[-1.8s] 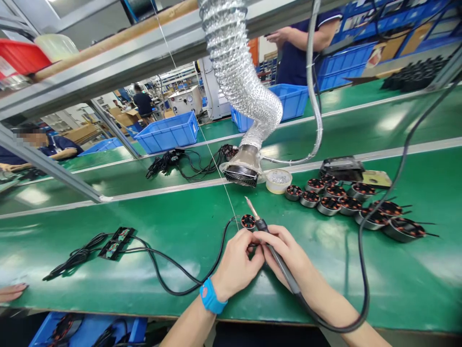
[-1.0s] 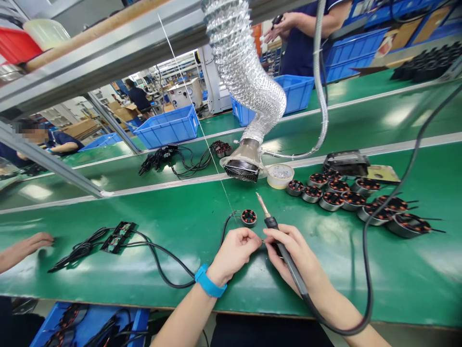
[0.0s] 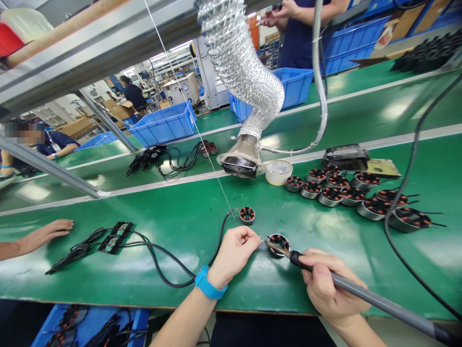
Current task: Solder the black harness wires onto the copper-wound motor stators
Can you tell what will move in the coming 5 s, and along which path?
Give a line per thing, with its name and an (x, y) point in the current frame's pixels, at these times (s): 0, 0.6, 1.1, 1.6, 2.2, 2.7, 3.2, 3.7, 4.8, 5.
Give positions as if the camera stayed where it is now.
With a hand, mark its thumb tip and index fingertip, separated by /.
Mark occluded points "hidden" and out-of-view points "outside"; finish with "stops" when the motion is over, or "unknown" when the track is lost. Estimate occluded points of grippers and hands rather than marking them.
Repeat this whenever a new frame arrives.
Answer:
soldering iron: (336, 279) (340, 275) (336, 272) (296, 252) (280, 248) (292, 265) (291, 265) (345, 304) (350, 295) (343, 285)
left hand: (261, 238)/(259, 244) (261, 238)/(260, 245) (263, 237)/(260, 244) (263, 237)/(260, 245) (259, 242)/(264, 243) (265, 247)/(264, 249) (265, 242)/(263, 248) (264, 248)/(263, 254) stops
right hand: (312, 262)/(301, 258) (321, 257)/(308, 256) (310, 251)/(300, 245) (275, 243)/(275, 227) (270, 241)/(262, 229) (276, 250)/(272, 238) (275, 252)/(273, 239) (334, 288)/(317, 281) (334, 276)/(319, 270) (318, 261)/(309, 250)

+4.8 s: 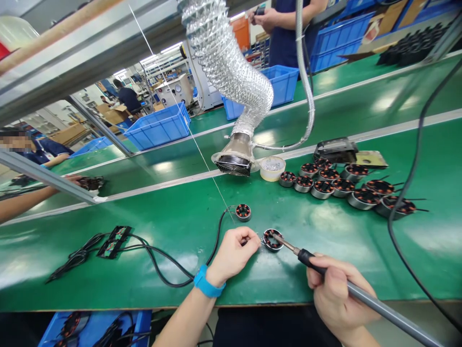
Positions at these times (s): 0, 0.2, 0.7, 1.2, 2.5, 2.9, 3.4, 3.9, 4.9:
soldering iron: (341, 281) (333, 272) (288, 245) (294, 243) (294, 244) (294, 242) (290, 243) stops
black wire harness with circuit box: (146, 246) (145, 246) (145, 248) (148, 254) stops
left hand: (262, 240)/(260, 247) (261, 241)/(260, 247) (254, 237)/(254, 244) (247, 230)/(248, 240) (272, 238)/(260, 246) (272, 239)/(263, 241) (270, 246)/(259, 244) (262, 243)/(258, 243) (269, 243)/(256, 249)
right hand: (325, 264)/(311, 260) (311, 252)/(302, 242) (272, 240)/(270, 221) (276, 239)/(277, 221) (274, 240)/(276, 222) (272, 240)/(274, 222) (271, 242)/(273, 224) (272, 242)/(272, 224) (268, 244)/(271, 225)

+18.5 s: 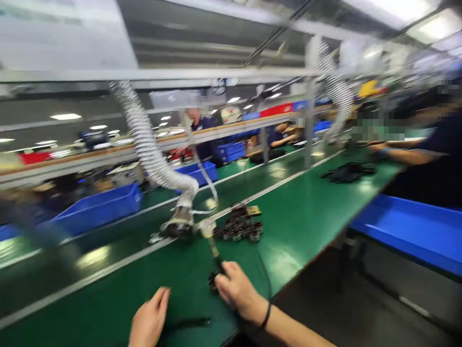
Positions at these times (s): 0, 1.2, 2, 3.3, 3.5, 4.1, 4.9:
soldering iron: (220, 267) (197, 263) (198, 265) (202, 261) (202, 261) (196, 257) (192, 259)
copper-wound motor stator: (215, 280) (191, 275) (191, 274) (195, 270) (194, 270) (186, 273) (183, 272)
black wire harness with circuit box: (177, 326) (177, 326) (177, 326) (71, 338) (72, 330) (60, 340) (60, 341)
thin solder wire: hidden (138, 222) (147, 223) (145, 219) stops
right hand: (216, 287)/(216, 284) (191, 278)/(187, 269) (191, 275)/(188, 268) (194, 270)/(193, 262) (193, 271)/(193, 263) (182, 263)/(188, 259) (181, 266)/(182, 264)

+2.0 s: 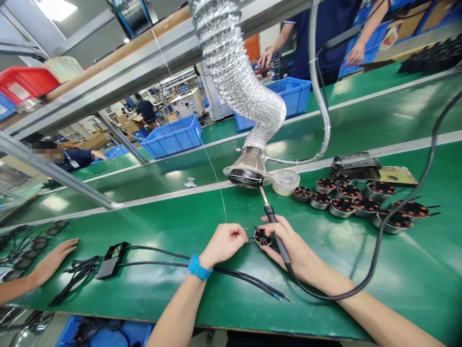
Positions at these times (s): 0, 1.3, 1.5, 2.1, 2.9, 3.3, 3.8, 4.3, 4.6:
soldering iron: (278, 237) (284, 234) (284, 235) (282, 233) (275, 235) (274, 238) (308, 248) (304, 246) (305, 245)
left hand: (247, 238)/(248, 244) (285, 302)/(278, 295) (268, 259)/(266, 260) (254, 232)/(254, 234) (253, 237)/(252, 243) (250, 234)/(249, 238) (247, 230)/(248, 233) stops
right hand: (265, 243)/(263, 235) (270, 240)/(271, 231) (269, 239)/(270, 231) (258, 231)/(268, 231) (257, 235)/(260, 236) (262, 233)/(256, 226) (285, 234)/(274, 229) stops

